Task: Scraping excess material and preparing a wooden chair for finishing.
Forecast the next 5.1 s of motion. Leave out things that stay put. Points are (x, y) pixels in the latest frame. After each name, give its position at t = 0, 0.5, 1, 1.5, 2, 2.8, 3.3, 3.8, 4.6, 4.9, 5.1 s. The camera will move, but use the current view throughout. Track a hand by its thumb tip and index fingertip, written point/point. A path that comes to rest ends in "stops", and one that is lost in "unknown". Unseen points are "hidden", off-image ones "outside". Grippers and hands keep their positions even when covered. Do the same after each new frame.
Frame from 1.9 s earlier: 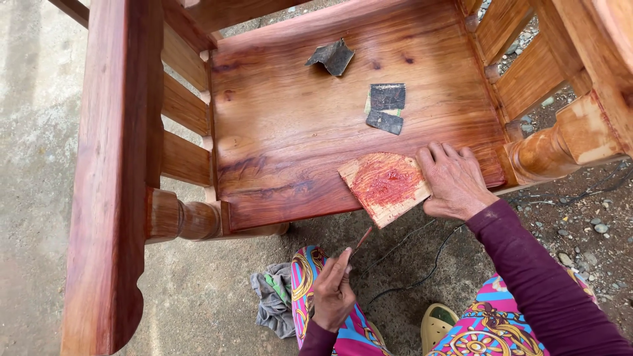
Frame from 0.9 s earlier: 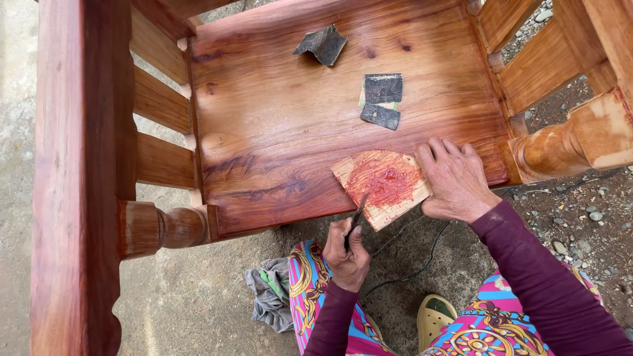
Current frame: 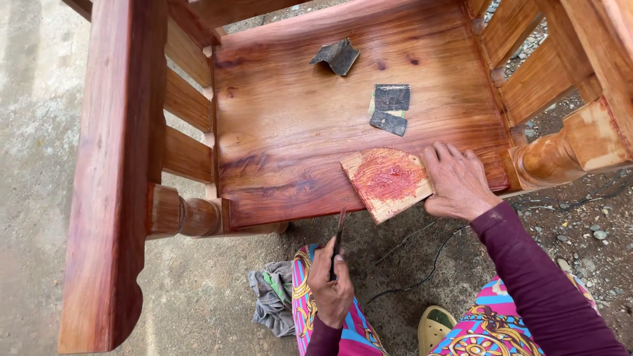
chisel with black handle: (336, 247) (351, 230) (345, 250) (355, 224) (339, 267) (327, 240) (362, 217) (423, 178) (473, 146) (479, 147) (479, 150)
curved wood scrap with red putty: (389, 183) (391, 187) (390, 186) (391, 187) (381, 187) (323, 170) (333, 154) stops
left hand: (339, 254)/(337, 236) (353, 231)/(350, 213) (345, 254)/(342, 235) (349, 242)/(353, 216) (340, 273)/(338, 254) (325, 243)/(322, 224) (412, 206)/(420, 182) (468, 187)/(477, 159) (512, 164)/(513, 145) (520, 164)/(519, 146) (517, 171)/(514, 154)
right hand: (438, 198)/(429, 161) (440, 201)/(425, 157) (439, 196)/(428, 160) (442, 197)/(432, 162) (437, 199)/(425, 158) (393, 218)/(393, 177) outside outside outside outside outside

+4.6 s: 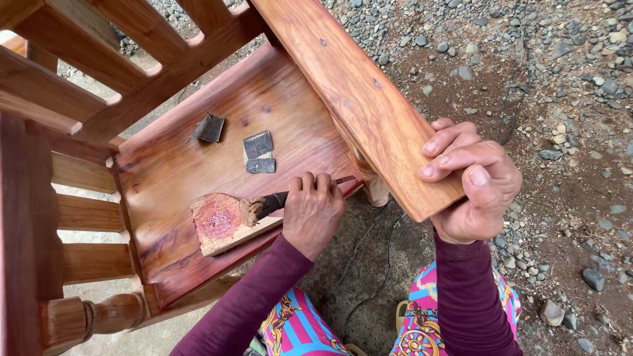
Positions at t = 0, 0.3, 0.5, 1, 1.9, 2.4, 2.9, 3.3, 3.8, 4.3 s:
chisel with black handle: (292, 198) (299, 196) (301, 198) (309, 249) (299, 250) (297, 254) (294, 251) stops
left hand: (328, 201)/(323, 186) (336, 198)/(330, 185) (336, 204)/(331, 191) (327, 243)/(331, 226) (325, 230)/(325, 230) (324, 235)/(323, 236) (321, 230)/(321, 230) (322, 230)/(323, 230) (314, 225)/(315, 225) (317, 231)/(318, 229)
right hand: (475, 172)/(447, 167) (473, 172)/(449, 167) (475, 171)/(451, 167) (479, 173)/(456, 176) (471, 181)/(460, 182) (504, 186)/(491, 187) (509, 192)/(496, 192) (522, 167)/(502, 166) (472, 178)/(454, 177) (478, 190)/(445, 188)

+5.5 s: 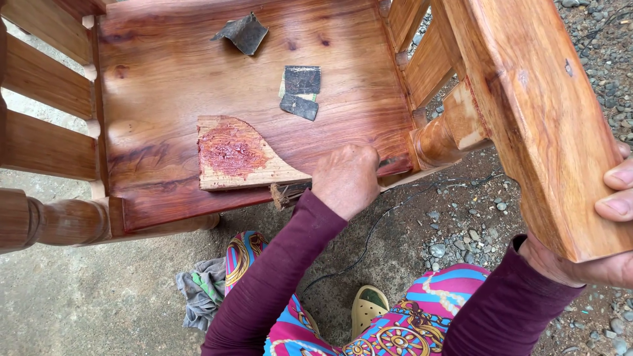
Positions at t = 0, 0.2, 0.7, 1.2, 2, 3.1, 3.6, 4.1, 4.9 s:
chisel with black handle: (331, 180) (334, 177) (335, 165) (349, 134) (362, 148) (348, 172) (360, 219) (374, 274) outside
left hand: (368, 178)/(366, 171) (367, 170)/(366, 164) (364, 159)/(366, 153) (374, 130)/(377, 123) (384, 144)/(383, 137) (345, 179)/(351, 166) unknown
right hand: outside/(599, 218) outside/(600, 217) outside/(604, 217) outside outside unknown

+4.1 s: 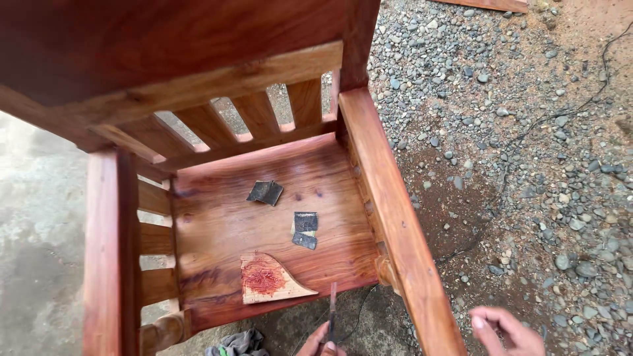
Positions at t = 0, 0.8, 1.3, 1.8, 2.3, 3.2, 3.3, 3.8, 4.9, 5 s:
chisel with black handle: (330, 328) (296, 260) (290, 177) (308, 179) (307, 180) (351, 195) stops
left hand: (331, 343)/(330, 325) (305, 252)/(304, 242) (304, 174)/(306, 162) (319, 171)/(317, 166) (317, 173)/(320, 164) (349, 183)/(343, 175) (351, 181)/(346, 175) (350, 189)/(344, 180) stops
right hand: (479, 326)/(475, 318) (360, 128)/(381, 114) (361, 119)/(366, 112) (358, 123)/(364, 118) (354, 123)/(359, 121) (365, 117)/(372, 114) (366, 118)/(373, 114) (366, 117)/(372, 113) (362, 117)/(367, 116) (362, 117)/(367, 116)

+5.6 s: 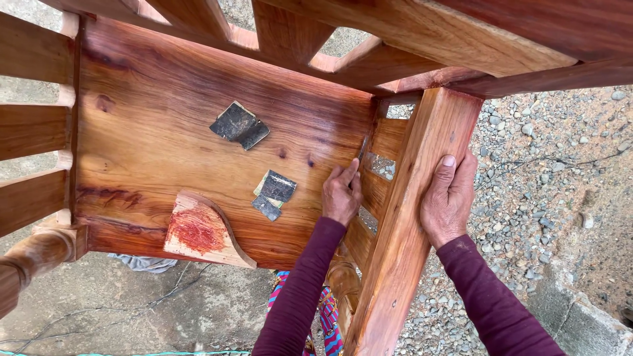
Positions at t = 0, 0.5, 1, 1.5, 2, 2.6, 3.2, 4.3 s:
chisel with black handle: (351, 180) (353, 190) (356, 175) (354, 182) (360, 169) (358, 171) (357, 167) (197, 285)
left hand: (356, 176)/(354, 160) (358, 184)/(357, 170) (361, 171)/(360, 156) (359, 179)/(359, 165) (361, 166)/(361, 151) (360, 170)/(359, 154) (360, 165)/(359, 150) (201, 281)/(188, 270)
right hand: (450, 159)/(451, 148) (450, 158)/(450, 149) (450, 157)/(449, 148) (449, 157)/(450, 148) (447, 157)/(450, 144) (447, 158)/(450, 144) (447, 155)/(446, 146) (456, 145)/(451, 145)

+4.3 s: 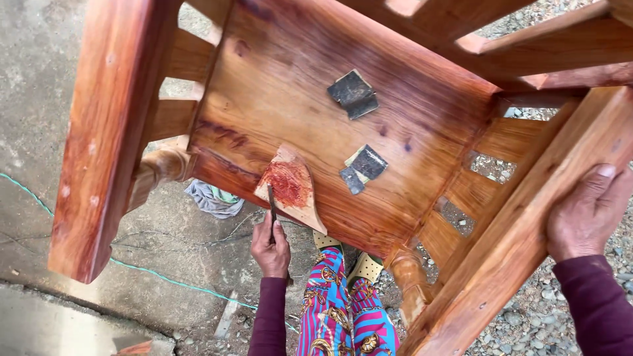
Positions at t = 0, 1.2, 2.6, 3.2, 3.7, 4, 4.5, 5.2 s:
chisel with black handle: (273, 225) (263, 241) outside outside outside outside outside outside
left hand: (277, 223)/(270, 210) (274, 243)/(270, 237) outside outside outside outside outside outside
right hand: (607, 174)/(591, 173) (615, 191)/(618, 182) outside outside unknown

